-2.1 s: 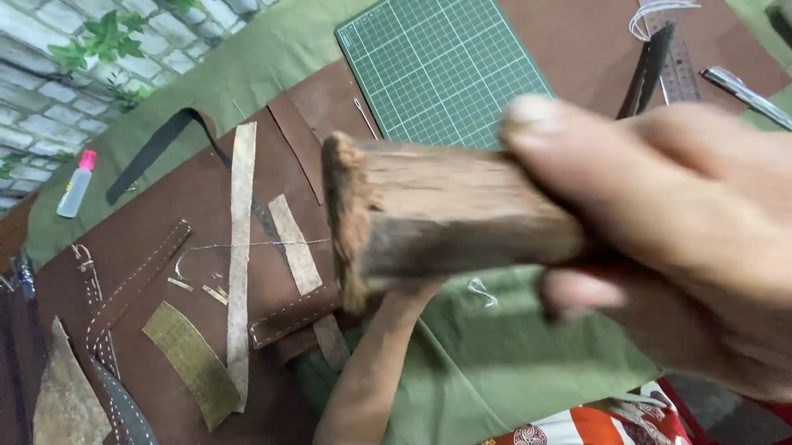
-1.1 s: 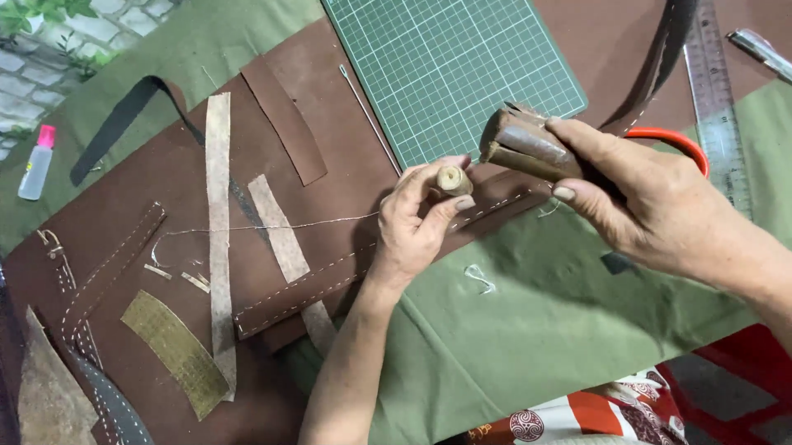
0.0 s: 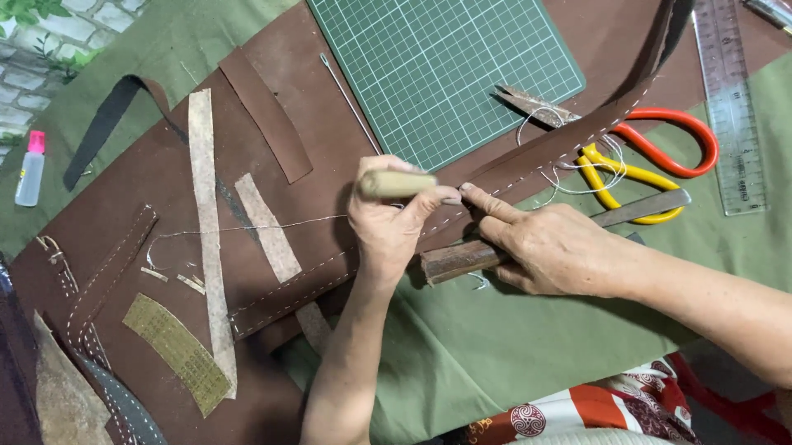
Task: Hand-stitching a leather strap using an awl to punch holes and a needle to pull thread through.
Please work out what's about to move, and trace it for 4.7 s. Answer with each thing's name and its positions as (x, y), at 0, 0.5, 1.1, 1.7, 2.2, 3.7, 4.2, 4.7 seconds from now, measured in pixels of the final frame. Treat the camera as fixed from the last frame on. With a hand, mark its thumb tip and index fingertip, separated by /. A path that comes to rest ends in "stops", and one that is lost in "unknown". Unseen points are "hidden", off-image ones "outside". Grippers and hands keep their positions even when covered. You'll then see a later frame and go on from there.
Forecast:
wooden-handled metal file: (554, 235) (554, 235) (554, 235) (554, 235) (554, 235) (554, 235) (554, 235) (523, 253)
wooden-handled awl: (408, 187) (377, 171) (425, 196) (397, 168) (427, 200) (413, 164) (417, 167) (447, 183)
long stitched brown leather strap with dark backing: (495, 183) (486, 169) (478, 172) stops
left hand: (454, 195)/(424, 180) (424, 181)/(397, 158) (465, 203)/(429, 176) (427, 174)/(402, 147) (470, 207)/(435, 177) (436, 175)/(417, 145) (441, 179)/(419, 144) (470, 194)/(452, 155)
right hand: (505, 270)/(492, 238) (503, 272)/(496, 238) (486, 274)/(478, 244) (484, 279)/(475, 248) (473, 274)/(471, 246) (474, 273)/(484, 248) (474, 273)/(485, 248) (475, 293)/(480, 262)

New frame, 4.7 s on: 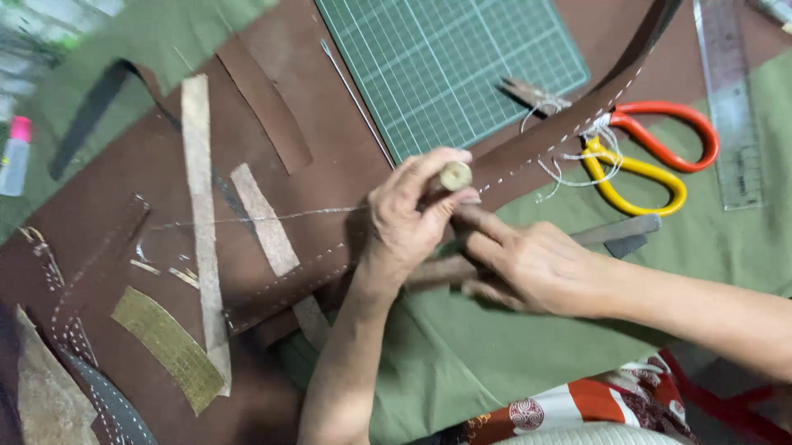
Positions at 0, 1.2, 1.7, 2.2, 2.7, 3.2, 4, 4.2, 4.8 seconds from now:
wooden-handled metal file: (532, 251) (599, 205) outside (717, 104) (695, 104) stops
wooden-handled awl: (452, 179) hidden (450, 180) (441, 173) (482, 195) (514, 212) (446, 136) (468, 128) (490, 108)
long stitched brown leather strap with dark backing: (493, 171) (493, 171) (493, 171) (493, 171) (493, 171) (462, 196) (436, 219) (447, 215) (451, 198)
long white stitching thread: (260, 219) (260, 219) (260, 219) (260, 219) (260, 219) (260, 219) (260, 219) (237, 227) (250, 225)
left hand: (474, 191)/(458, 151) (466, 197)/(446, 175) (479, 198)/(455, 167) (472, 194)/(450, 170) (472, 208)/(470, 167) (450, 190)/(447, 171) (410, 199)/(412, 183) (352, 202)/(356, 196) (384, 222)/(383, 211)
right hand: (476, 291)/(482, 260) (480, 224)/(437, 147) (740, 113)/outside (685, 71)/(731, 60) (489, 236)/(457, 199) (544, 217)/(547, 240) (449, 194)/(451, 182) (468, 185)/(473, 181) (480, 163)/(495, 159)

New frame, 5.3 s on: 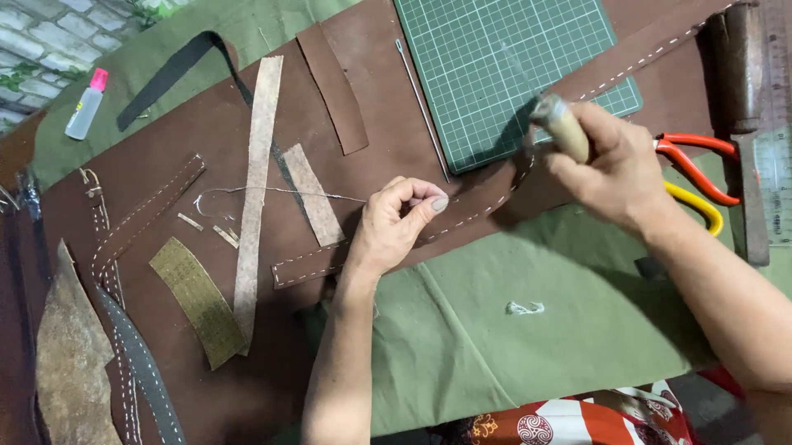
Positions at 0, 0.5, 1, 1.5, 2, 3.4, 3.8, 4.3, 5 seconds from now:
wooden-handled awl: (553, 117) (492, 179) (504, 164) (539, 142) (538, 245) (527, 250) (513, 246) (491, 228) (502, 243)
long stitched brown leather strap with dark backing: (507, 179) (506, 195) (506, 185) (509, 171) (496, 173) (505, 177) (509, 189) (506, 225) (550, 229)
long white stitching thread: (297, 192) (316, 192) (321, 189) (320, 192) (313, 192) (315, 193) (318, 187) (316, 191) (338, 207)
left hand: (444, 201)/(442, 204) (454, 206)/(454, 201) (454, 199)/(442, 195) (468, 211)/(468, 195) (470, 207)/(462, 185) (474, 205)/(467, 196) (455, 201)/(458, 204) (463, 200)/(467, 212) (488, 228)/(496, 234)
right hand: (555, 163)/(543, 134) (493, 215)/(481, 197) (485, 210)/(488, 194) (510, 186)/(516, 139) (553, 263)/(537, 246) (535, 267)/(528, 250) (522, 269)/(519, 240) (493, 248)/(500, 212) (505, 202)/(497, 224)

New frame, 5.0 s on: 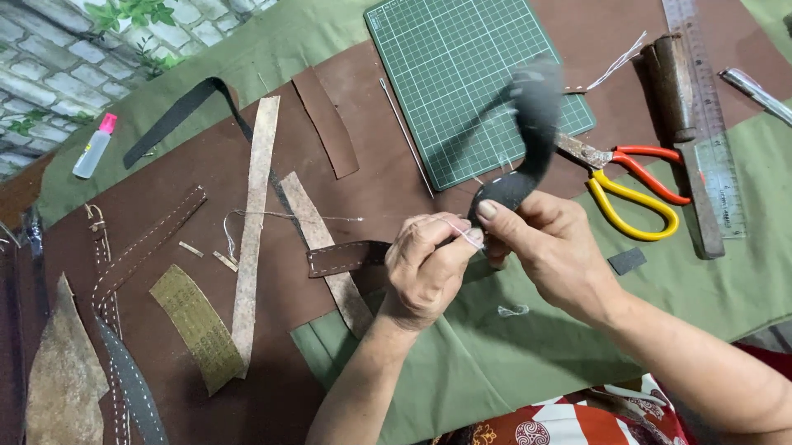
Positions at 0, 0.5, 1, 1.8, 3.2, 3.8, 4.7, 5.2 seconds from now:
wooden-handled awl: (488, 245) hidden hidden hidden hidden hidden (496, 256) (494, 260)
long stitched brown leather strap with dark backing: (507, 192) (522, 197) (523, 212) (518, 218) (526, 249) (520, 257) (472, 211) (481, 212)
long white stitching thread: (340, 219) (344, 223) (345, 223) (352, 227) (345, 243) (345, 243) (293, 228) (305, 229)
left hand: (474, 230)/(481, 235) (482, 239)/(489, 239) (488, 243)/(493, 244) (493, 260)/(492, 266) (491, 267)/(472, 262) (490, 262)/(479, 243) (430, 230)/(434, 213) (438, 228)/(439, 220)
right hand: (487, 208)/(482, 228) (491, 220)/(485, 244) (506, 226)/(495, 249) (513, 224)/(500, 238) (518, 238)/(516, 267) (514, 242)/(506, 247) (507, 260)/(485, 247) (507, 267)/(488, 251)

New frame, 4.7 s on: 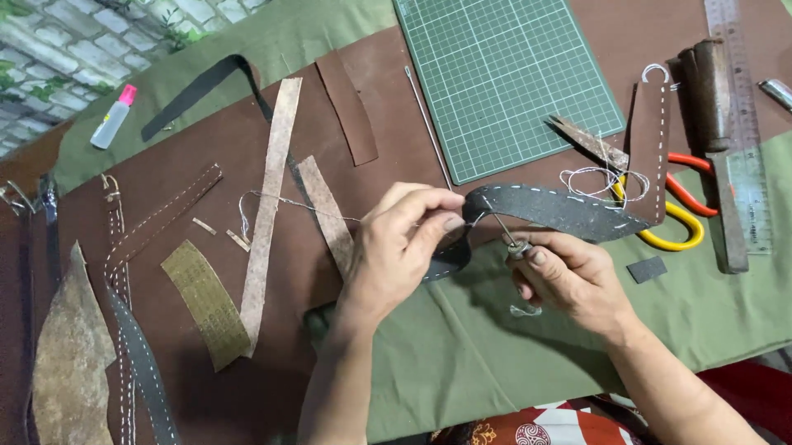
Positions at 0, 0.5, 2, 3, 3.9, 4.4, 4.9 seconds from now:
wooden-handled awl: (519, 251) (516, 255) (509, 268) (511, 276) (519, 250) (513, 254) (516, 266)
long stitched brown leather strap with dark backing: (501, 201) (508, 204) (505, 223) (507, 235) (515, 201) (507, 205) (500, 204)
left hand: (457, 218)/(461, 202) (462, 218)/(464, 210) (460, 220)/(459, 222) (457, 224)/(456, 230) (479, 211)/(480, 194) (466, 203)/(467, 199) (465, 207)/(478, 213)
right hand: (529, 255)/(507, 241) (529, 262)/(509, 246) (519, 274)/(495, 259) (520, 284)/(499, 265) (529, 248)/(504, 246) (514, 261)/(507, 248) (526, 251)/(500, 261)

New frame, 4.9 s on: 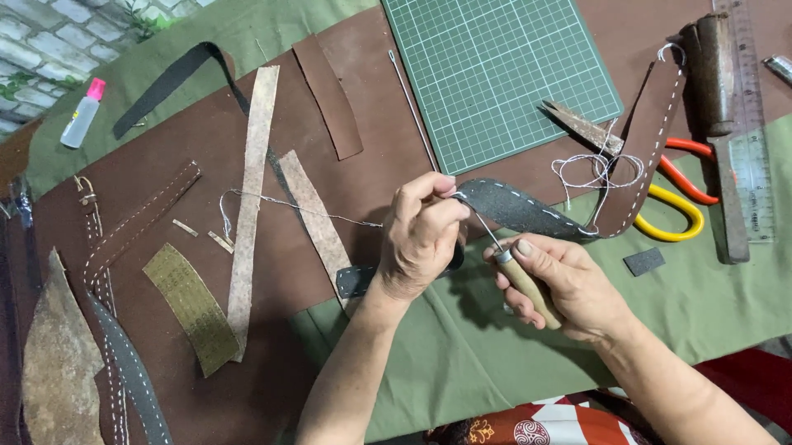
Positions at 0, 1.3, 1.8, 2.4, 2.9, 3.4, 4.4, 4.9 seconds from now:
wooden-handled awl: (507, 262) (499, 254) (501, 252) (494, 262) (563, 246) (500, 204) (538, 237) hidden
long stitched brown leather strap with dark backing: (489, 198) (465, 161) (454, 155) (437, 148) (445, 151) (448, 139) (457, 155) (443, 155)
long white stitching thread: (309, 211) (316, 215) (315, 215) (309, 215) (335, 201) (336, 202) (422, 205) (600, 202)
left hand: (452, 202)/(465, 208) (445, 202)/(462, 175) (447, 203)/(460, 175) (426, 192)/(436, 162) (445, 202)/(423, 151) (468, 207)/(449, 153) (462, 203)/(452, 155) (436, 195)/(421, 149)
right hand: (518, 246)/(490, 256) (495, 267)/(488, 247) (493, 267)/(497, 243) (497, 269)/(492, 254) (515, 250)/(526, 235) (485, 224)/(481, 200) (513, 269)/(505, 262) (774, 336)/(724, 302)

